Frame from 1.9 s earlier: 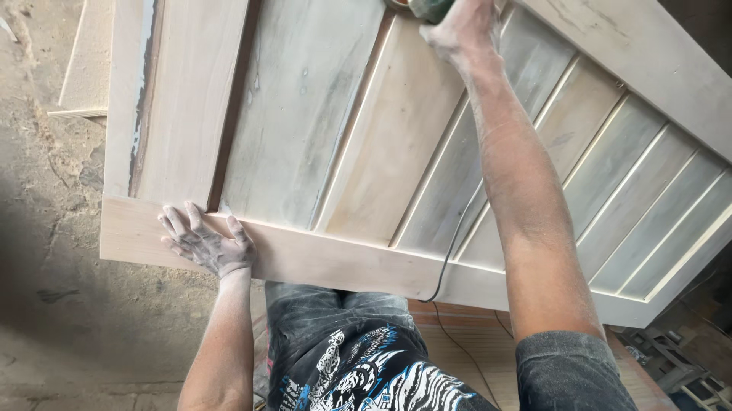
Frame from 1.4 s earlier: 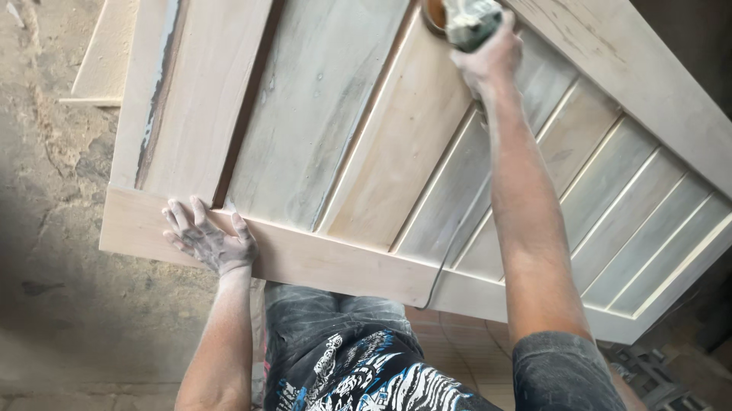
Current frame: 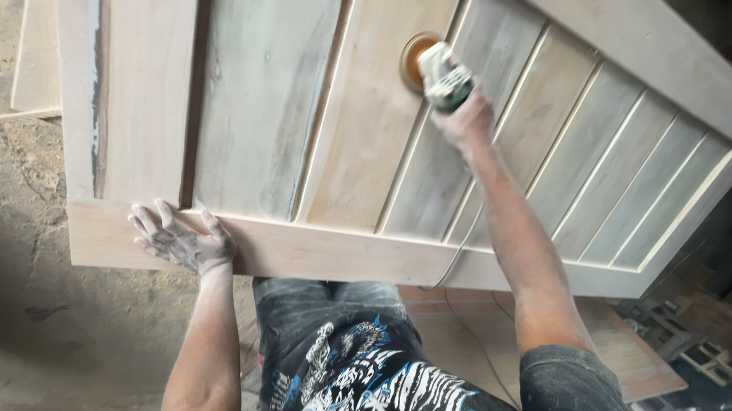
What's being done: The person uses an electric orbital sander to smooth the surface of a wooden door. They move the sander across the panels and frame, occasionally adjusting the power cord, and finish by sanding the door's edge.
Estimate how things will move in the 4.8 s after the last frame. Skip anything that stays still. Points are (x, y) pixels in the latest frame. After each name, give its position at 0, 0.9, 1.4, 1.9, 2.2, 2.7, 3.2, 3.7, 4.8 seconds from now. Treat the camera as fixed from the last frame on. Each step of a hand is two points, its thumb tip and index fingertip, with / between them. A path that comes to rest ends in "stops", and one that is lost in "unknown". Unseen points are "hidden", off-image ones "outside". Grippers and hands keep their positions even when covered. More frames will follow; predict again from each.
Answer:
green and white electric sander: (444, 78) (451, 28) (366, 204) (434, 13) (380, 79) (380, 86) (409, 40) (399, 18) (400, 63)
right hand: (433, 109)/(465, 81) (433, 58)/(461, 32) (394, 198)/(392, 177) (418, 32)/outside (383, 112)/(409, 73) (391, 115)/(412, 81) (391, 77)/(437, 29) (400, 64)/(440, 16) (401, 107)/(434, 63)

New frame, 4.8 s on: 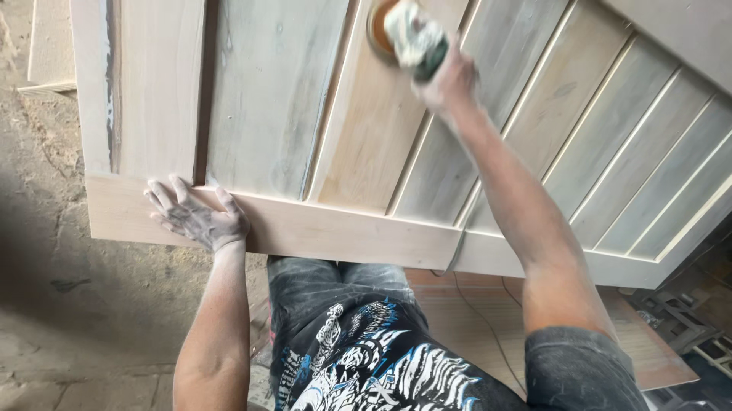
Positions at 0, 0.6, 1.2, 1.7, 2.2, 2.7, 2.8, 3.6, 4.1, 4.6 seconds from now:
green and white electric sander: (414, 40) (469, 26) (378, 192) (367, 196) (413, 165) (402, 218) (397, 216) (380, 208) (361, 183) (304, 264)
left hand: (217, 189)/(169, 178) (217, 194)/(170, 182) (217, 193)/(168, 182) (216, 199)/(172, 185) (214, 197)/(171, 186) (214, 197)/(171, 186) (213, 197)/(171, 187) (212, 192)/(166, 183) (209, 196)/(163, 186) (163, 233)/(153, 191)
right hand: (414, 88)/(450, 40) (455, 35)/(484, 18) (386, 207)/(410, 178) (368, 218)/(394, 191) (403, 189)/(433, 167) (397, 236)/(418, 218) (389, 236)/(412, 219) (375, 228)/(402, 208) (344, 204)/(374, 182) (273, 267)/(307, 257)

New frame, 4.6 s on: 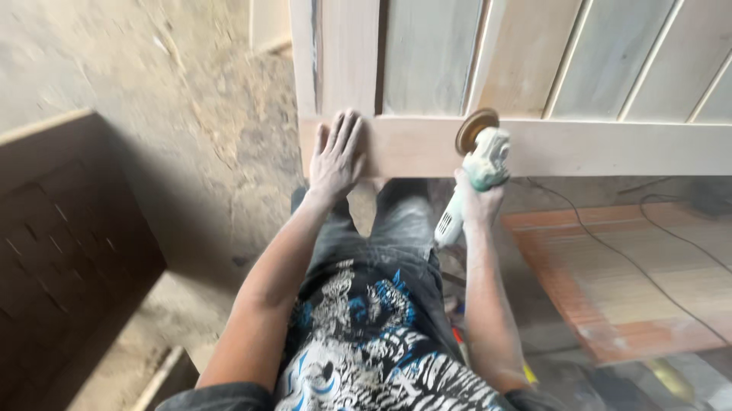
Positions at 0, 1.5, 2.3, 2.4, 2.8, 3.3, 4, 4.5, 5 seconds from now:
green and white electric sander: (485, 162) outside outside outside outside outside outside outside (407, 84)
left hand: (363, 152)/(354, 114) outside outside outside outside outside outside outside (405, 82)/(370, 95)
right hand: (458, 168)/(484, 158) outside outside outside outside outside outside outside/(406, 9) (386, 81)/(405, 106)

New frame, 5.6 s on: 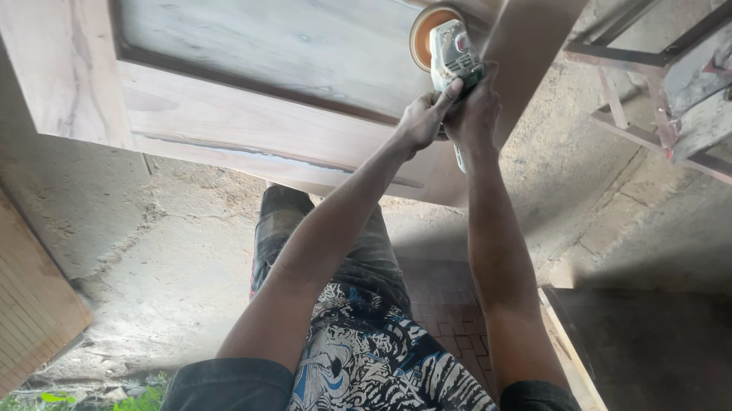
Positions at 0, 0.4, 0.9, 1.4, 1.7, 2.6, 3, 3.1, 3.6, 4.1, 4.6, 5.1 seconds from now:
green and white electric sander: (454, 59) (318, 7) outside outside outside outside (397, 127) (478, 197) (466, 302) outside outside outside
black power cord: (469, 166) (469, 166) (469, 166) (469, 166) (469, 166) (469, 166) (469, 166) (461, 159) (406, 117) (136, 31) outside outside
left hand: (456, 81)/(449, 106) (312, 35)/(345, 63) outside/(217, 3) (178, 19)/(243, 50) outside (187, 13)/(245, 52) (345, 149)/(373, 178) (395, 154)/(411, 184) (401, 165)/(417, 175) outside outside outside
right hand: (437, 88)/(473, 67) (325, 43)/(349, 10) outside (210, 18)/outside outside (213, 33)/outside (358, 129)/(422, 119) (447, 203)/(493, 195) (443, 285)/(487, 291) (168, 25)/(226, 18) outside outside

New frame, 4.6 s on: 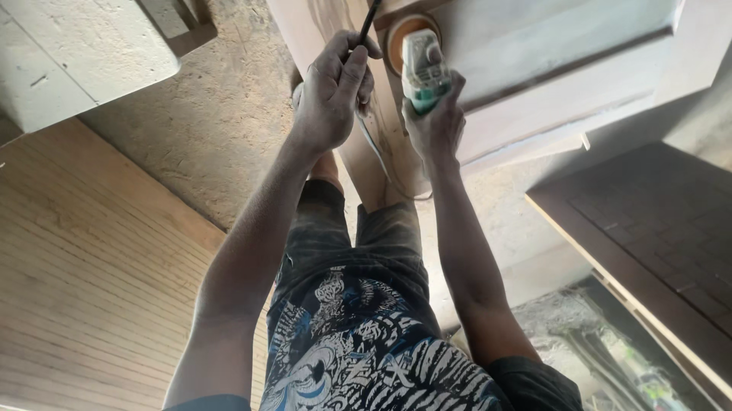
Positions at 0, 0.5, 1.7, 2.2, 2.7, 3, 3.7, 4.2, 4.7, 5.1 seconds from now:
green and white electric sander: (424, 71) (430, 54) (465, 66) (525, 61) (433, 117) (565, 71) (473, 65) (642, 38) outside outside
black power cord: (359, 51) (355, 52) (354, 60) (361, 80) (366, 94) (393, 102) (385, 95) (418, 110) (416, 99) (413, 104)
left hand: (360, 55)/(374, 63) (365, 58)/(379, 64) (381, 62)/(393, 68) (405, 77)/(411, 84) (438, 92)/(441, 97) (489, 100)/(488, 102) (512, 84)/(513, 78) (543, 100)/(543, 97) (550, 94)/(549, 91) (545, 98)/(544, 95)
right hand: (405, 101)/(448, 72) (407, 85)/(449, 62) (435, 88)/(476, 73) (497, 61)/(541, 43) (430, 135)/(464, 113) (538, 84)/(581, 76) (476, 96)/(519, 54) (614, 46)/(662, 34) (634, 6)/outside outside

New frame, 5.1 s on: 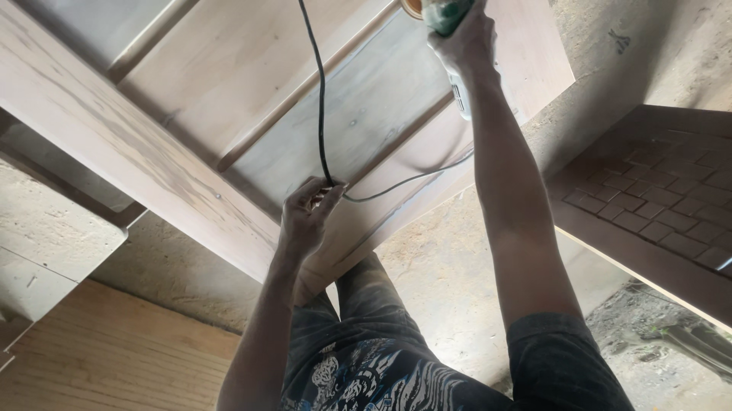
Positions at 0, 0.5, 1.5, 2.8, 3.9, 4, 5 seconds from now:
green and white electric sander: (446, 14) (461, 35) (439, 83) (461, 183) (321, 266) (332, 268) (479, 203)
black power cord: (331, 184) (340, 182) (334, 210) (332, 239) (235, 247) (252, 253) (349, 205)
left hand: (339, 189)/(344, 184) (349, 187)/(353, 182) (343, 216)/(348, 212) (341, 247)/(345, 244) (240, 254)/(247, 255) (257, 259)/(262, 261) (356, 213)/(356, 216)
right hand: (430, 37)/outside (450, 70)/(484, 38) (422, 117)/(456, 86) (444, 152)/(487, 132) (311, 280)/(341, 266) (319, 283)/(359, 275) (451, 187)/(479, 180)

